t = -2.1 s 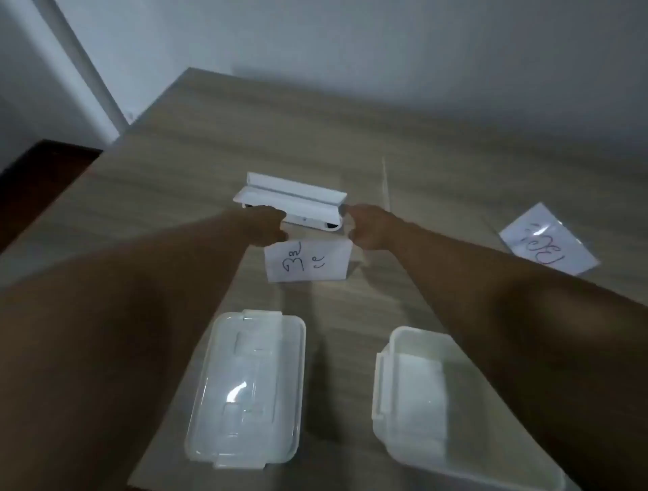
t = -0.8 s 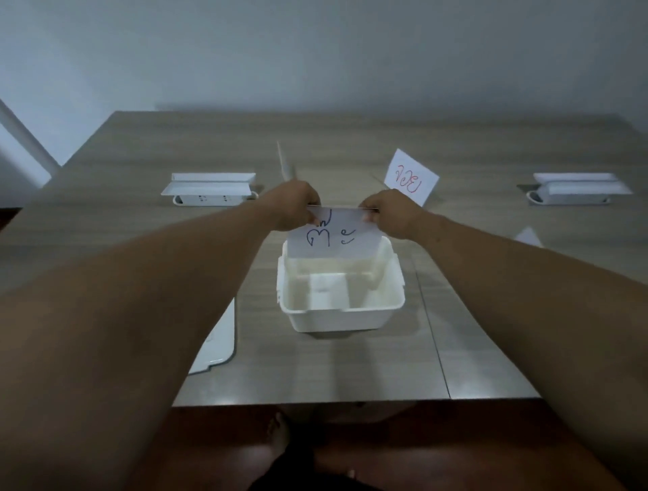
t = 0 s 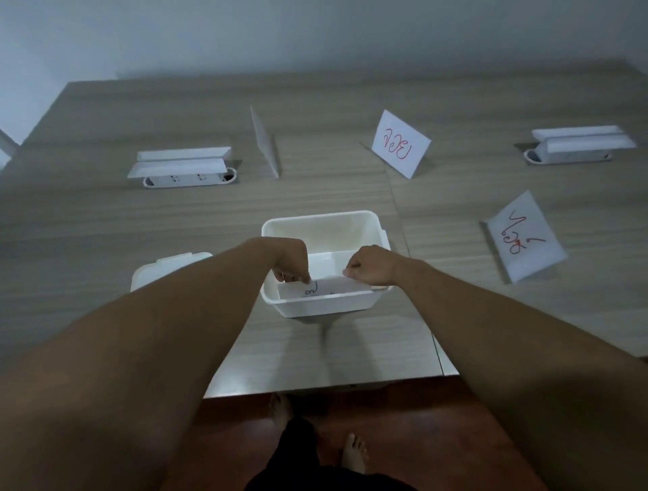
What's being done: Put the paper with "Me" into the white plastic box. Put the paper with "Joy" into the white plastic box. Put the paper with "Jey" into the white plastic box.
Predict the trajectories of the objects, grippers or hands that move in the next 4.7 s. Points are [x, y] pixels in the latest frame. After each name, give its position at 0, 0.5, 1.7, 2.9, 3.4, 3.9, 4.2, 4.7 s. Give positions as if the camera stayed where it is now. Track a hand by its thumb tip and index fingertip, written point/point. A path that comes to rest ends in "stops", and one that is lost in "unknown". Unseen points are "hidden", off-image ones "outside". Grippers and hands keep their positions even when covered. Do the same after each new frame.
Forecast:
white name card with dark writing: [324, 289] [327, 302] [327, 302] hidden hidden hidden hidden hidden
white name card with red writing ไอซ์: [525, 237] [525, 237] [504, 193] [323, 288] [334, 290] stops
white name card with red writing จอย: [400, 144] [400, 144] [400, 144] [400, 144] [401, 142] [391, 153] [387, 146] [364, 130]
left hand: [309, 281]/[298, 282] [356, 172]/[347, 182] [488, 176]/[482, 145] [297, 287]/[297, 286] [358, 162]/[340, 177] [382, 122]/[363, 119] [383, 115]/[364, 101] [353, 95]/[352, 89]
right hand: [346, 267]/[359, 279] [441, 196]/[438, 198] [529, 198]/[520, 193] [351, 280]/[350, 281] [424, 153]/[417, 150] [419, 138]/[421, 137] [428, 133]/[419, 131] [414, 96]/[404, 92]

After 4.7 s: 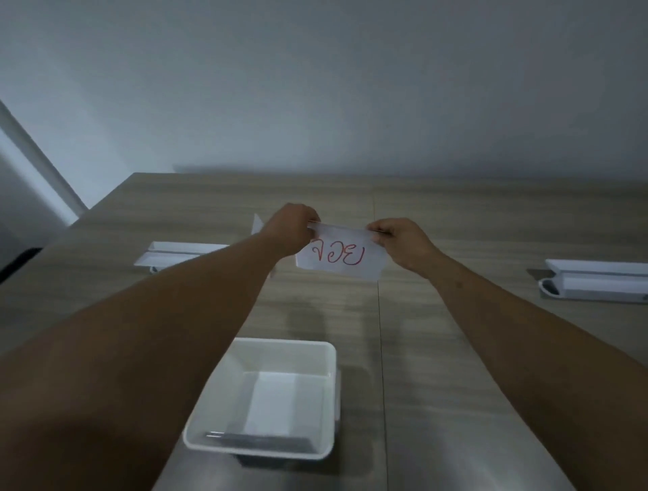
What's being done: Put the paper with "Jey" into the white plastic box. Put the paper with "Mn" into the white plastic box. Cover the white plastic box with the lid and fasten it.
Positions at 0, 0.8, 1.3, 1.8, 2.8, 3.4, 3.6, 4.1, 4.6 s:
white name card with red writing จอย: [340, 252] [265, 410] [265, 432] [257, 436] [257, 436] [257, 436] [257, 436] [257, 436] hidden
white name card with red writing มิ้น: [257, 224] [257, 224] [257, 224] [257, 224] [257, 241] [264, 256] [260, 278] [251, 393] [239, 445]
left hand: [311, 234]/[313, 225] [204, 411]/[219, 407] [225, 421]/[226, 428] [209, 279]/[208, 282] [247, 247]/[249, 250] [235, 240]/[243, 237] [225, 261]/[235, 255] [239, 355]/[231, 355] [232, 413]/[225, 419]
right hand: [375, 237]/[368, 230] [274, 409]/[277, 400] [282, 432]/[285, 435] [275, 295]/[293, 272] [289, 259]/[305, 247] [282, 238]/[298, 223] [288, 249]/[293, 253] [283, 354]/[289, 353] [272, 421]/[289, 425]

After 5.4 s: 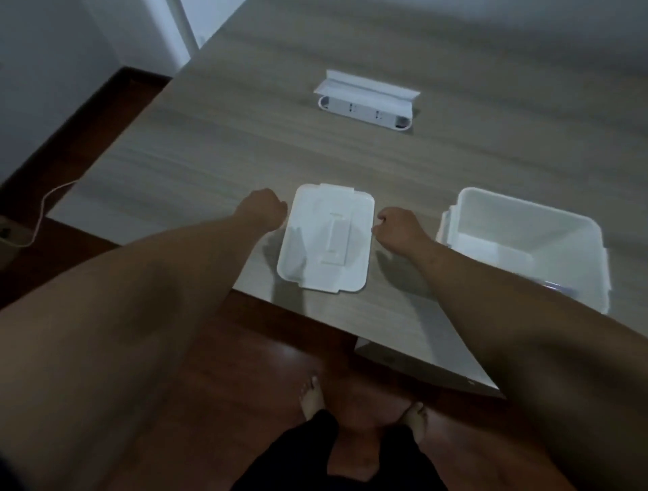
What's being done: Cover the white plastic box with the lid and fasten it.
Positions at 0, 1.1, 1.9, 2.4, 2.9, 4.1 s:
white plastic box lid: [327, 238] [509, 129] outside [576, 193] [527, 249] [524, 240]
left hand: [285, 202]/[274, 217] [434, 163]/[467, 136] [622, 112]/[608, 112] [518, 163]/[501, 174] [467, 225]/[459, 230] [490, 231]/[471, 220]
right hand: [378, 229]/[379, 226] [545, 155]/[540, 148] outside outside/[642, 221] [599, 254]/[594, 278] [604, 248]/[588, 261]

